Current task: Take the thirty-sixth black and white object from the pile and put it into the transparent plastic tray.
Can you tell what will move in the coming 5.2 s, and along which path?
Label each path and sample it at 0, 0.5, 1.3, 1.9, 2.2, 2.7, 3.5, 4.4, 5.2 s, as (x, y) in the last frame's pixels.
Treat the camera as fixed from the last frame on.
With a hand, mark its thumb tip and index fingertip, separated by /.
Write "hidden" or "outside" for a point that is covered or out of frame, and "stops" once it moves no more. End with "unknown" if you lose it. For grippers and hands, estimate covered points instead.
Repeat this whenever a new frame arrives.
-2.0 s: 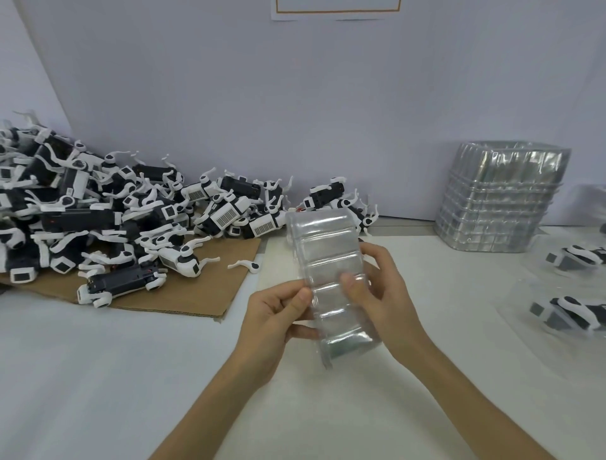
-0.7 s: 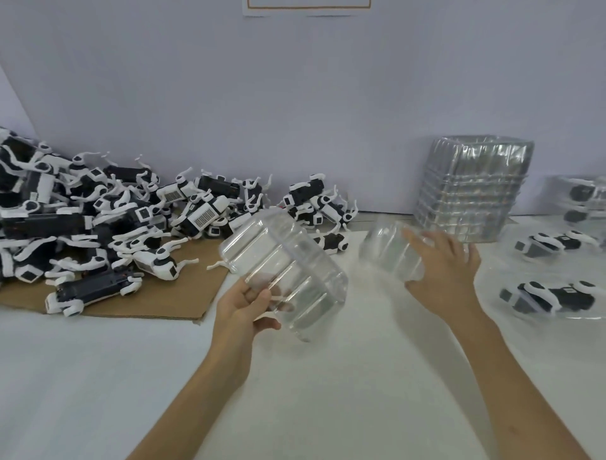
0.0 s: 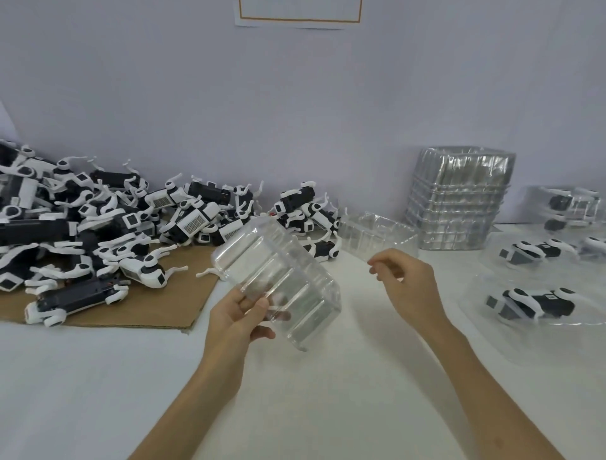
clear plastic tray: (276, 280) (301, 280) (300, 283) (295, 281) (300, 282) (241, 264) (275, 275) (310, 288) (348, 301)
clear plastic tray: hidden hidden hidden hidden hidden (362, 246) (376, 244) (300, 231) (374, 232)
left hand: (265, 300)/(270, 289) (292, 305)/(301, 297) (288, 306)/(302, 301) (291, 306)/(296, 300) (286, 302)/(287, 307) (218, 283)/(216, 276) (245, 286)/(251, 276) (279, 295)/(290, 278) (274, 308)/(288, 306)
right hand: (380, 267)/(369, 267) (310, 288)/(315, 279) (320, 279)/(313, 283) (307, 292)/(306, 280) (318, 279)/(314, 270) (376, 240)/(369, 240) (390, 236)/(385, 236) (339, 254)/(336, 237) (333, 277)/(332, 269)

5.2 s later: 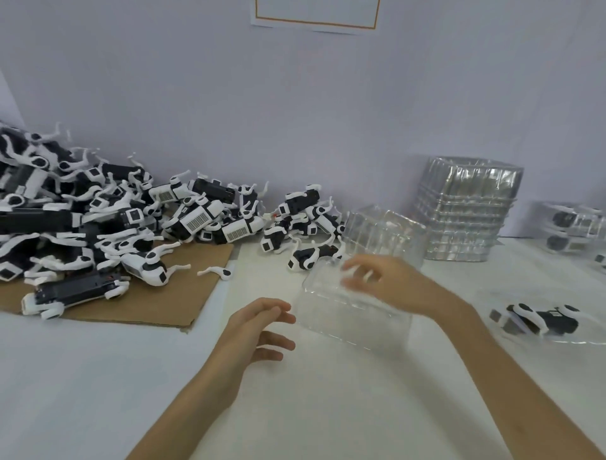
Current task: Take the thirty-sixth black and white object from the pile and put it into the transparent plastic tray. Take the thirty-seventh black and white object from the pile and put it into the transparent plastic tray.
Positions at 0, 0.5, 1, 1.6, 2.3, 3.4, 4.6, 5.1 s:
clear plastic tray: (355, 308) (308, 277) (296, 283) (255, 282) (296, 313) (313, 361) (317, 366) (320, 378)
clear plastic tray: hidden hidden hidden (387, 245) (422, 222) stops
black and white robot dog: (315, 256) (315, 256) (315, 256) (315, 256) (315, 256) (315, 256) (381, 248) (339, 299)
left hand: (277, 311)/(291, 310) (304, 316)/(316, 311) (298, 313)/(308, 322) (251, 287)/(259, 288) (251, 277)/(248, 316) (259, 326)/(278, 306) (265, 323)/(285, 303) (272, 316)/(278, 306)
right hand: (339, 283)/(337, 275) (316, 294)/(313, 286) (306, 309)/(300, 295) (393, 249)/(403, 235) (349, 214)/(349, 184) (335, 274)/(332, 253) (392, 237)/(369, 239) (349, 283)/(332, 281)

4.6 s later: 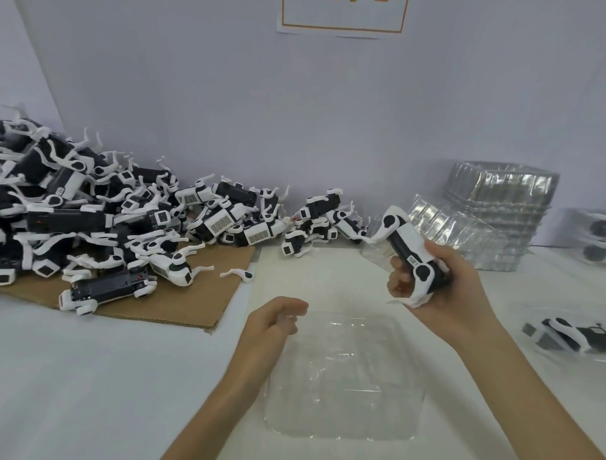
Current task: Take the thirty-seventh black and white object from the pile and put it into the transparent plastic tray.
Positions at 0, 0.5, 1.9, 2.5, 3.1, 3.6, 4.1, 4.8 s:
clear plastic tray: (343, 375) (349, 390) (358, 368) (357, 367) (404, 370) (570, 362) (594, 355) outside
clear plastic tray: (453, 230) (453, 230) (453, 230) (453, 230) (453, 230) (453, 230) (453, 230) (440, 223)
black and white robot dog: (413, 256) (367, 307) (355, 343) (353, 341) (398, 349) (570, 345) (597, 342) outside
left hand: (289, 327)/(309, 308) (296, 321)/(302, 311) (312, 333)/(313, 316) (329, 340)/(312, 306) (332, 341)/(326, 294) (306, 318)/(312, 293) (309, 320)/(314, 298) (306, 320)/(314, 311)
right hand: (421, 245)/(396, 246) (376, 291)/(358, 288) (373, 312)/(362, 300) (366, 325)/(361, 299) (322, 374)/(315, 324) (531, 349)/(517, 333) (589, 325)/(592, 295) (454, 226)/(452, 211)

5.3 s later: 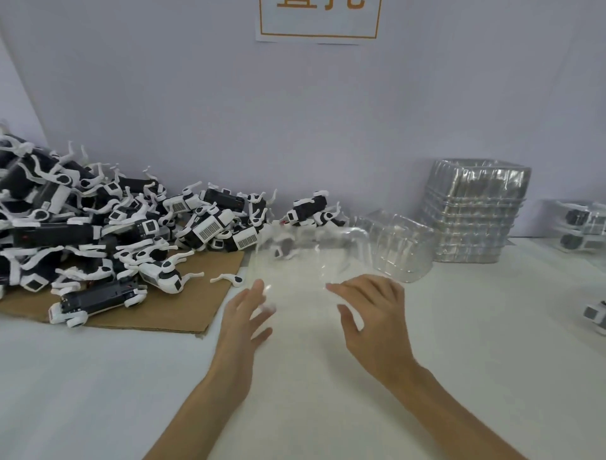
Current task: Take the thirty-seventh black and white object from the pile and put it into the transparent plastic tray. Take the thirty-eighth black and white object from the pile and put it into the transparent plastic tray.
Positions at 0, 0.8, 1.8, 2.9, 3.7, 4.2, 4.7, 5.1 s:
clear plastic tray: (312, 270) (325, 311) (353, 292) (327, 306) (329, 307) (331, 300) (331, 312) (331, 312)
left hand: (265, 280)/(260, 288) (346, 368)/(309, 317) (309, 307)/(325, 287) (257, 287)/(258, 264) (276, 297)/(267, 298) (282, 301)/(266, 280) (274, 251)/(261, 241) (292, 253)/(274, 247)
right hand: (346, 304)/(331, 285) (328, 300)/(343, 273) (327, 314)/(332, 276) (347, 328)/(312, 312) (379, 294)/(362, 280) (374, 288)/(368, 274) (375, 295)/(369, 304) (387, 278)/(380, 280)

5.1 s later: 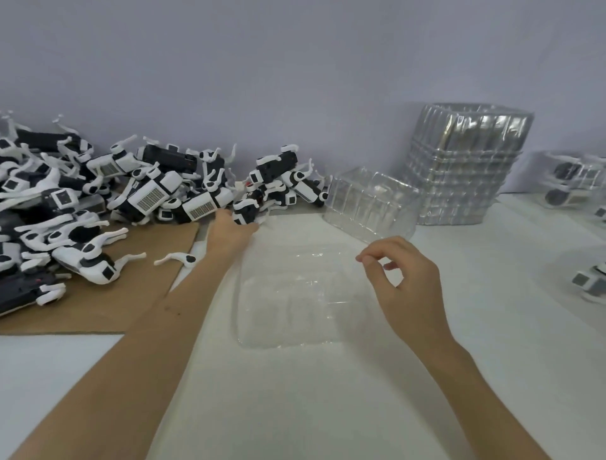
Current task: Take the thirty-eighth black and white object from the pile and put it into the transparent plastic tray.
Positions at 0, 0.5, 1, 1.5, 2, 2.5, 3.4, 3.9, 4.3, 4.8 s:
clear plastic tray: (303, 296) (303, 296) (303, 296) (303, 296) (307, 309) (308, 316) (314, 317) (311, 306) (314, 300) (314, 268)
black and white robot dog: (248, 210) (248, 212) (199, 183) (323, 264) (319, 269) (319, 278) (320, 284) (312, 288) (316, 279) (309, 270)
black and white robot dog: (274, 167) (274, 167) (248, 227) (248, 252) stops
left hand: (257, 223)/(235, 216) (235, 210)/(234, 218) (211, 191)/(191, 173) (271, 254)/(285, 230) (269, 295)/(267, 254) (266, 296)/(275, 258) (262, 302)/(283, 273) (258, 290)/(249, 249) (270, 282)/(256, 246) (296, 303)/(248, 245)
right hand: (367, 258)/(359, 262) (372, 255)/(362, 258) (379, 254)/(368, 258) (350, 261)/(367, 212) (350, 260)/(352, 248) (346, 273)/(347, 264) (355, 285)/(344, 274) (366, 286)/(349, 258) (369, 253)/(353, 259) (357, 265)/(363, 222)

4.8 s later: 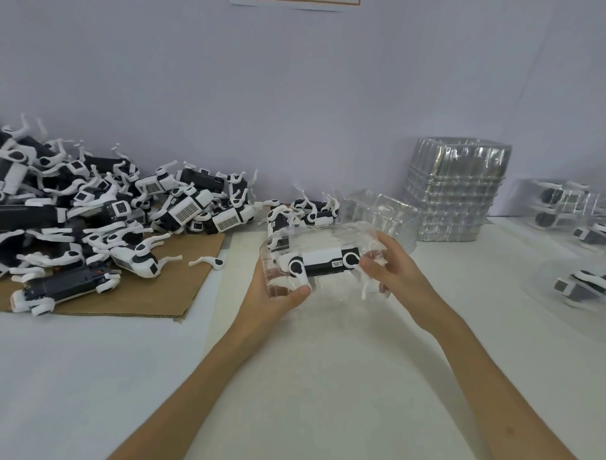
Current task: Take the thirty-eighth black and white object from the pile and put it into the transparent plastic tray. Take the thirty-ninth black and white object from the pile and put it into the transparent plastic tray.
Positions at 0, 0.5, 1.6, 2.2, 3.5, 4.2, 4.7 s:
clear plastic tray: (325, 266) (321, 267) (333, 289) (434, 299) (498, 290) (554, 295) (563, 300)
black and white robot dog: (322, 263) (319, 262) (335, 274) (426, 286) (518, 275) (563, 284) (575, 292)
left hand: (311, 287)/(274, 241) (313, 286)/(266, 244) (288, 277)/(286, 260) (312, 308)/(315, 269) (312, 316)/(317, 275) (313, 319)/(324, 296) (314, 319)/(324, 302)
right hand: (360, 258)/(365, 228) (359, 259)/(371, 234) (378, 267)/(392, 245) (341, 281)/(335, 281) (465, 278)/(450, 257) (473, 274)/(479, 267) (375, 242)/(381, 224)

